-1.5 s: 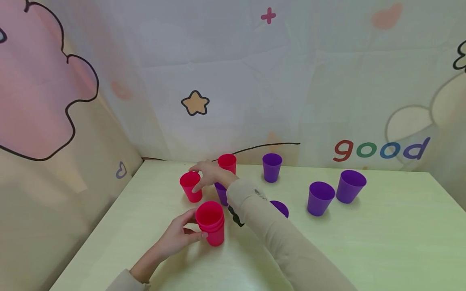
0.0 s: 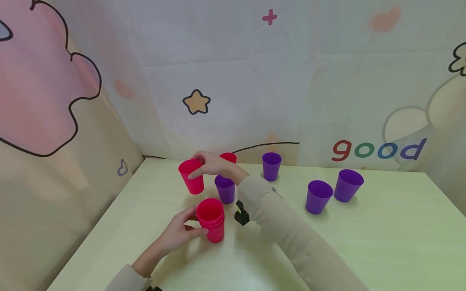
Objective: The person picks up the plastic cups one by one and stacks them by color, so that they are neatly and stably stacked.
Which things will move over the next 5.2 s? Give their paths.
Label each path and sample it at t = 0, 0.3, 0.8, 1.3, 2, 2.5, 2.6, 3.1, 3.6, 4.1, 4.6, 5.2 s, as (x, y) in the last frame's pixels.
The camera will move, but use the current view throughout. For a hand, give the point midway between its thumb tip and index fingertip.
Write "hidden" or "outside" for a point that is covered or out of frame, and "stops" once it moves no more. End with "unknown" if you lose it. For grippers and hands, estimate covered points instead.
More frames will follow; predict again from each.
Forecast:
red plastic cup: (192, 176) (192, 172) (193, 172) (195, 174) (207, 186) (208, 193) (209, 195) (210, 203) (210, 209) stops
right hand: (196, 167) (196, 164) (198, 162) (200, 164) (210, 176) (212, 184) (213, 186) (213, 194) (214, 201) (215, 202) (226, 179) (238, 159)

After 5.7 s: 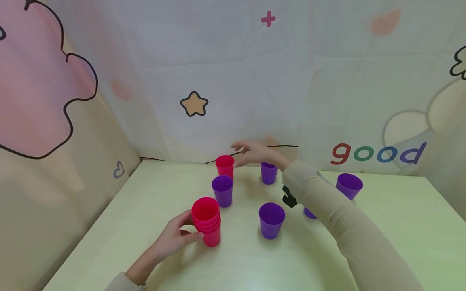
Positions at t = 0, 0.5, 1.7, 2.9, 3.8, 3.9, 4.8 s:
red plastic cup: (225, 167) (225, 167) (225, 165) (231, 158) (234, 159) (234, 159) (239, 162)

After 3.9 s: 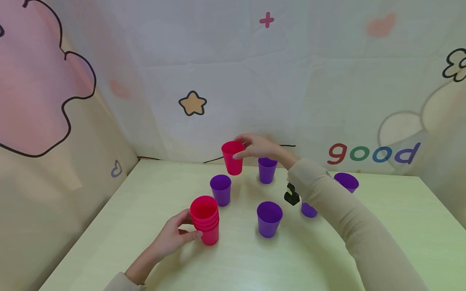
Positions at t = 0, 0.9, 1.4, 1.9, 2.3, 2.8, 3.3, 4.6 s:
red plastic cup: (233, 158) (237, 159) (238, 162) (241, 167) (241, 173) (231, 178) (223, 180) (206, 192)
right hand: (236, 150) (240, 150) (242, 154) (245, 159) (245, 164) (237, 168) (229, 169) (212, 182)

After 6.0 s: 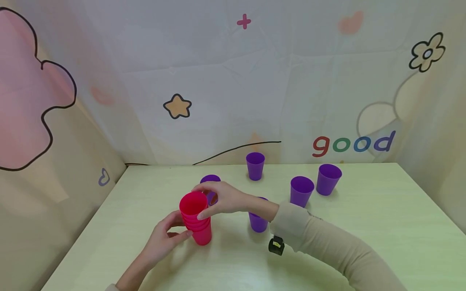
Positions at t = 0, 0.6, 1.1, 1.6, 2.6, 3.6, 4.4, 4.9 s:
left hand: (198, 215) (192, 207) (190, 203) (191, 201) stops
right hand: (200, 200) (207, 197) (222, 193) (239, 196) (266, 201) (299, 195) (306, 183) (301, 182)

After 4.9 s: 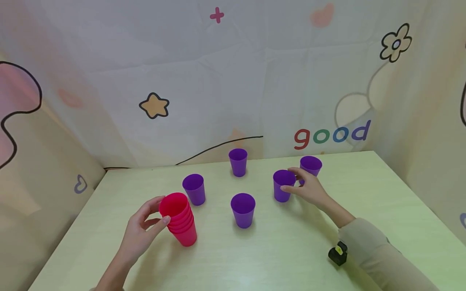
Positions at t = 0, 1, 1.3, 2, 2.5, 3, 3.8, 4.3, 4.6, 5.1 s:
purple plastic cup: (283, 186) (307, 205) (310, 214) (309, 219) stops
left hand: (175, 202) (175, 202) (176, 202) (167, 198) (181, 199) (228, 200) (245, 194) (244, 199) (245, 200) (249, 196)
right hand: (284, 176) (305, 193) (308, 201) (307, 203) (307, 204) (308, 204) (310, 203) (314, 201) stops

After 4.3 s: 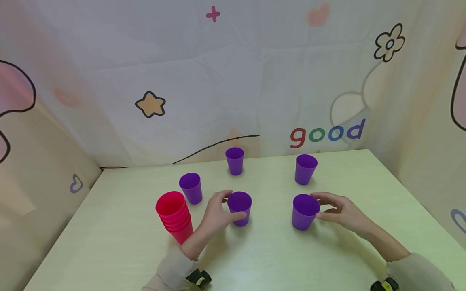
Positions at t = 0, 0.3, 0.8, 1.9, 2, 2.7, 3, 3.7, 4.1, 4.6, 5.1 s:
purple plastic cup: (240, 209) (239, 208) (245, 205) (269, 192) (274, 191) (295, 189) (300, 192) (304, 199) (306, 202) (306, 206) (306, 206)
left hand: (241, 198) (241, 198) (246, 194) (267, 182) (272, 181) (291, 180) (295, 182) (301, 190) (302, 194) (303, 197) (299, 195)

